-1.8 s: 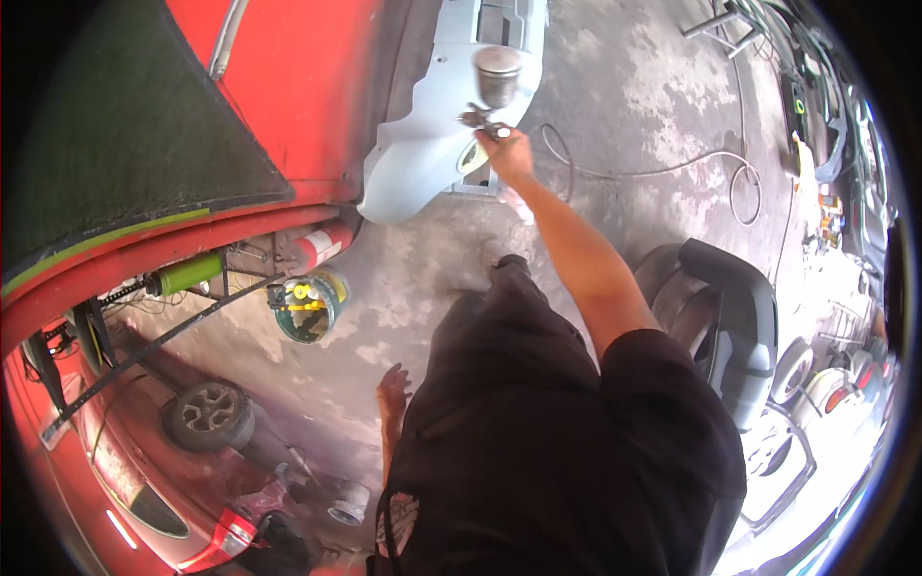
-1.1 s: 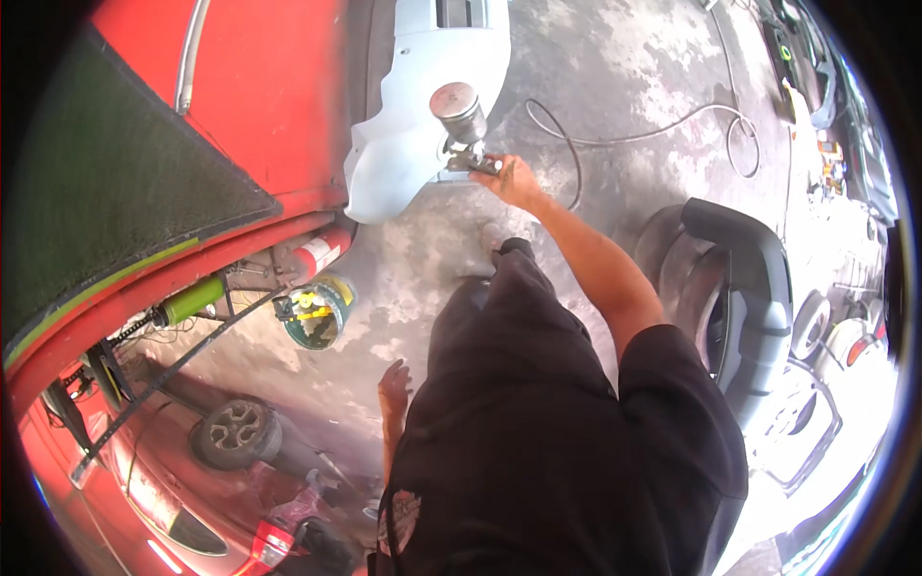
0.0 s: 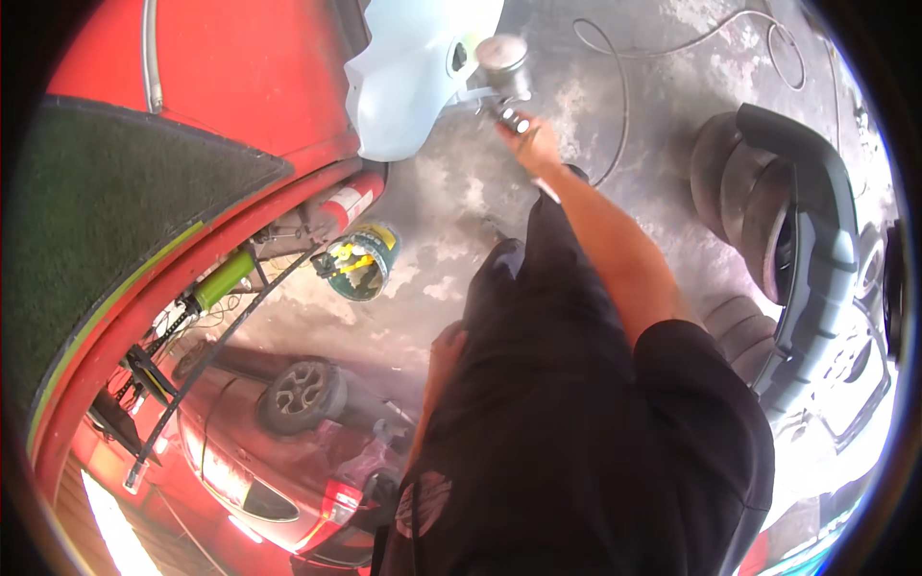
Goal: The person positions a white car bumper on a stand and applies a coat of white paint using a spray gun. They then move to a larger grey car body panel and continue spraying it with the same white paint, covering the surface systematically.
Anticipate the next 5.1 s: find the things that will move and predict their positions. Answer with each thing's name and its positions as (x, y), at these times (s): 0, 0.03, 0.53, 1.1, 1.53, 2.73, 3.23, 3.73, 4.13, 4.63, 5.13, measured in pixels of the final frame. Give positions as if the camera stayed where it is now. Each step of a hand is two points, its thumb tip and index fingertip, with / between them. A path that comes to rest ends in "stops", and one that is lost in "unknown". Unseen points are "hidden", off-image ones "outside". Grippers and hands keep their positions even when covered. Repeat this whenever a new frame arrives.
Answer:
metal spray gun with paint cup and air hose: (506, 89) (494, 105) (498, 139) (478, 180) (458, 175) (465, 182) (410, 206) (435, 199) (461, 69) (376, 199) (346, 76)
left hand: (461, 332)/(458, 321) (460, 333)/(457, 322) (436, 346)/(427, 326) (460, 332)/(451, 300) (455, 312)/(448, 284) (465, 314)/(460, 287) (463, 314)/(457, 296) (472, 332)/(467, 311) (445, 335)/(449, 326) (447, 322)/(453, 317) (488, 330)/(498, 322)
right hand: (499, 121)/(512, 111) (491, 138)/(503, 127) (479, 172)/(492, 164) (483, 210)/(487, 198) (466, 203)/(466, 191) (472, 212)/(476, 199) (411, 239)/(414, 230) (440, 233)/(450, 221) (453, 115)/(479, 96) (396, 225)/(409, 203) (370, 119)/(387, 98)

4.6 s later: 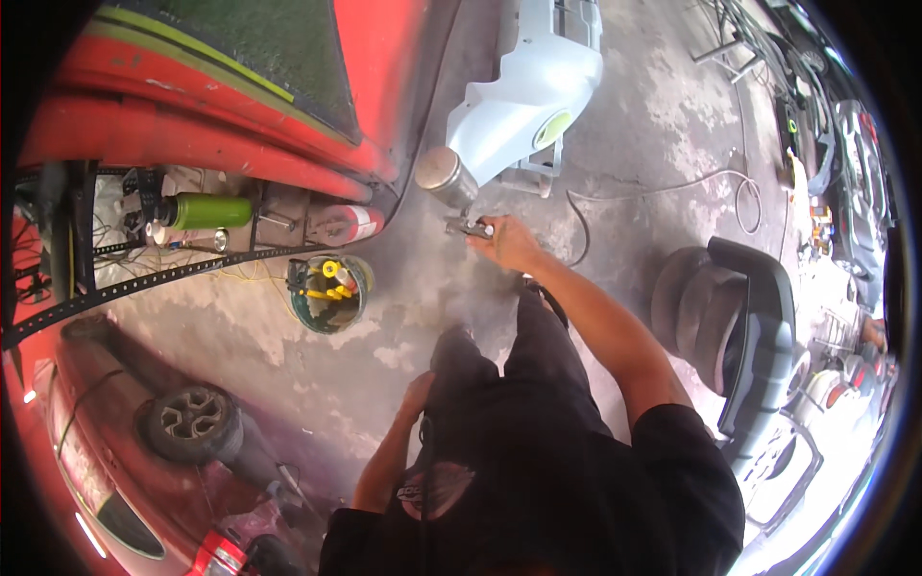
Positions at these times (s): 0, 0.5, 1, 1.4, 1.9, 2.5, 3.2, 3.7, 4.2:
metal spray gun with paint cup and air hose: (458, 202) (500, 87) (479, 144) (654, 69) (639, 53) (616, 37) (595, 3) outside (553, 5)
left hand: (431, 373)/(433, 373) (484, 386)/(490, 382) (480, 386)/(479, 382) (492, 385)/(489, 380) (582, 350)/(571, 348) (609, 298)/(602, 298) (613, 264)/(606, 265) (658, 245)/(650, 245) (691, 218)/(679, 223)
right hand: (471, 233)/(483, 221) (498, 131)/(513, 124) (484, 185)/(497, 175) (631, 85)/(642, 93) (642, 74)/(646, 77) (633, 59)/(631, 57) (616, 22)/(616, 20) outside (580, 20)/(572, 19)

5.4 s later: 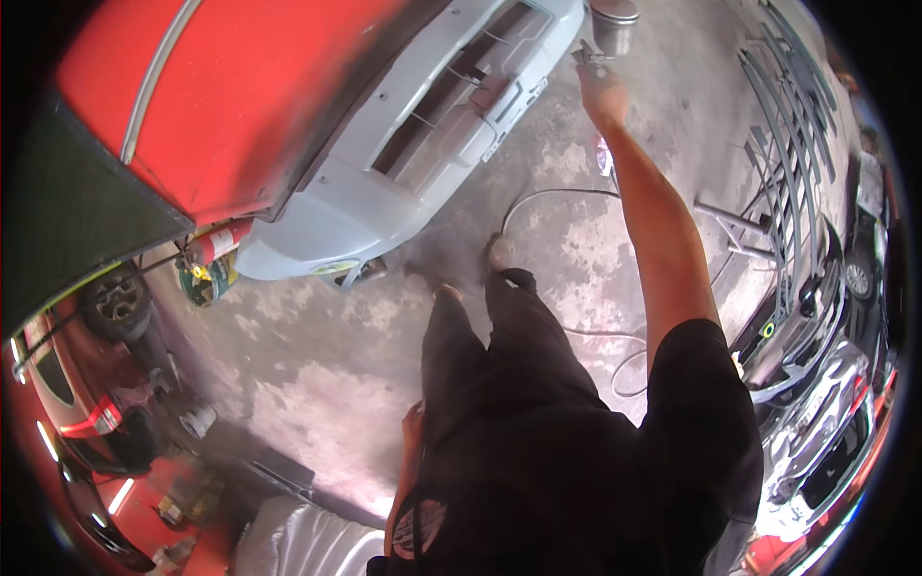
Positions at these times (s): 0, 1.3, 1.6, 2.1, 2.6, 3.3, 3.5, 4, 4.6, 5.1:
metal spray gun with paint cup and air hose: (605, 43) (518, 209) (566, 170) (553, 159) (459, 260) (468, 237) (446, 253) (470, 228) (574, 128) (601, 108)
left hand: (425, 408)/(422, 400) (417, 376)/(415, 332) (418, 374)/(416, 330) (426, 375)/(422, 332) (424, 372)/(422, 325) (418, 360)/(428, 312) (420, 362)/(429, 314) (422, 365)/(431, 317) (464, 330)/(448, 290) (534, 332)/(514, 294)
right hand: (574, 71)/(587, 79) (510, 245)/(516, 233) (538, 204)/(543, 200) (532, 196)/(539, 187) (467, 293)/(469, 281) (466, 266)/(469, 256) (450, 281)/(452, 270) (466, 262)/(470, 251) (564, 164)/(568, 153) (605, 140)/(603, 131)

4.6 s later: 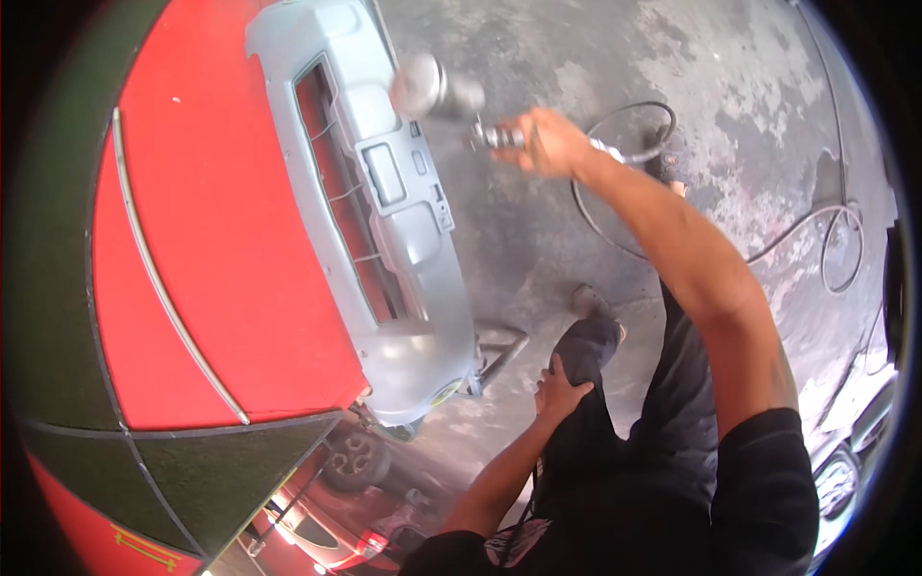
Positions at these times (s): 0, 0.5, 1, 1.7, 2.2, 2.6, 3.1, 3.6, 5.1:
metal spray gun with paint cup and air hose: (461, 108) (454, 48) outside outside (337, 71) (340, 51) outside outside outside
left hand: (591, 387)/(553, 353) (658, 363)/(615, 325) (705, 295)/(668, 232) (674, 214)/(630, 172) (670, 193)/(636, 156) (681, 162)/(642, 135) (700, 128)/(647, 118) (709, 51)/(643, 39) outside
right hand: (502, 155)/(498, 133) (502, 72)/(498, 60) outside outside (390, 57)/(394, 56) (389, 47)/(390, 41) outside outside outside

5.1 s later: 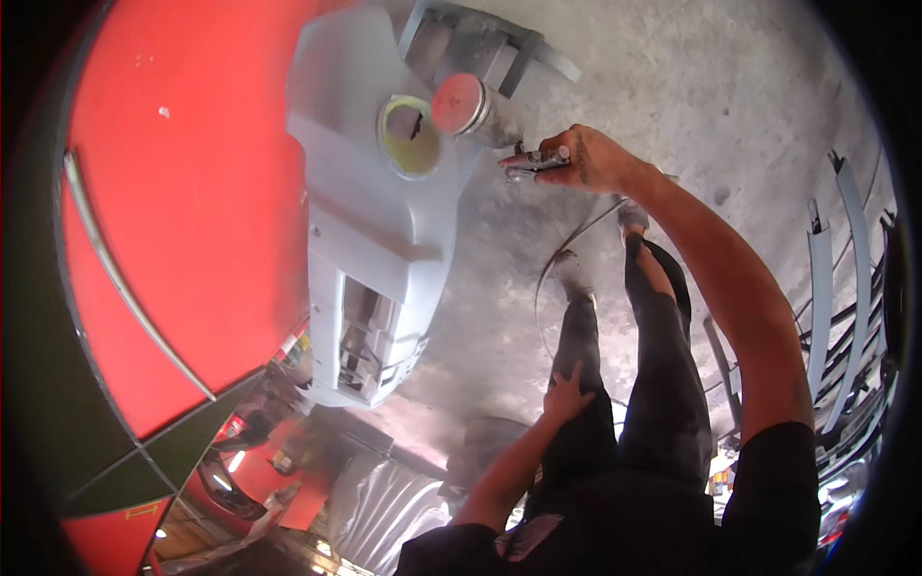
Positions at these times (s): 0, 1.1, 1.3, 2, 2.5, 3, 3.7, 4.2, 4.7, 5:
metal spray gun with paint cup and air hose: (501, 135) outside outside (532, 81) (514, 284) (537, 212) (511, 234) (362, 367) (327, 271) (334, 388)
left hand: (592, 398)/(577, 361) (601, 415)/(589, 379) (606, 417)/(594, 380) (592, 407)/(583, 363) (572, 388)/(563, 347) (569, 385)/(563, 346) (584, 383)/(571, 354) (566, 407)/(562, 391) (557, 430)/(557, 416) (539, 436)/(540, 422)
right hand: (540, 171)/(543, 156) outside outside (554, 136)/(556, 124) (551, 304)/(547, 293) (550, 262)/(553, 249) (505, 295)/(514, 274) (400, 389)/(393, 371) (353, 310)/(360, 288) (359, 407)/(355, 393)

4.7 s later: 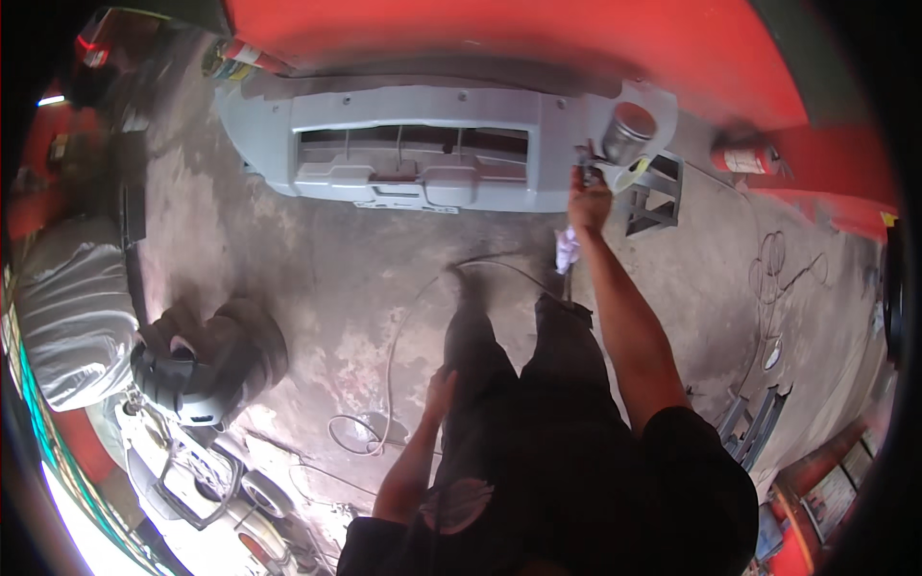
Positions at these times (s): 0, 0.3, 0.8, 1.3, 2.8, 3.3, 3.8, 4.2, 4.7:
metal spray gun with paint cup and air hose: (611, 153) (412, 144) (571, 140) (394, 143) (648, 96) (627, 176) (686, 82) (676, 124) (694, 87)
left hand: (454, 372)/(448, 363) (419, 367)/(417, 357) (406, 367)/(406, 357) (418, 359)/(416, 346) (467, 389)/(467, 377) (553, 380)/(550, 371) (557, 391)/(554, 382) (547, 389)/(546, 382) (547, 393)/(542, 387)
right hand: (570, 167)/(580, 168) (397, 182)/(408, 170) (531, 160)/(549, 166) (387, 185)/(399, 173) (638, 129)/(645, 123) (648, 211)/(645, 193) (680, 113)/(684, 110) (678, 154)/(680, 144) (680, 102)/(685, 101)

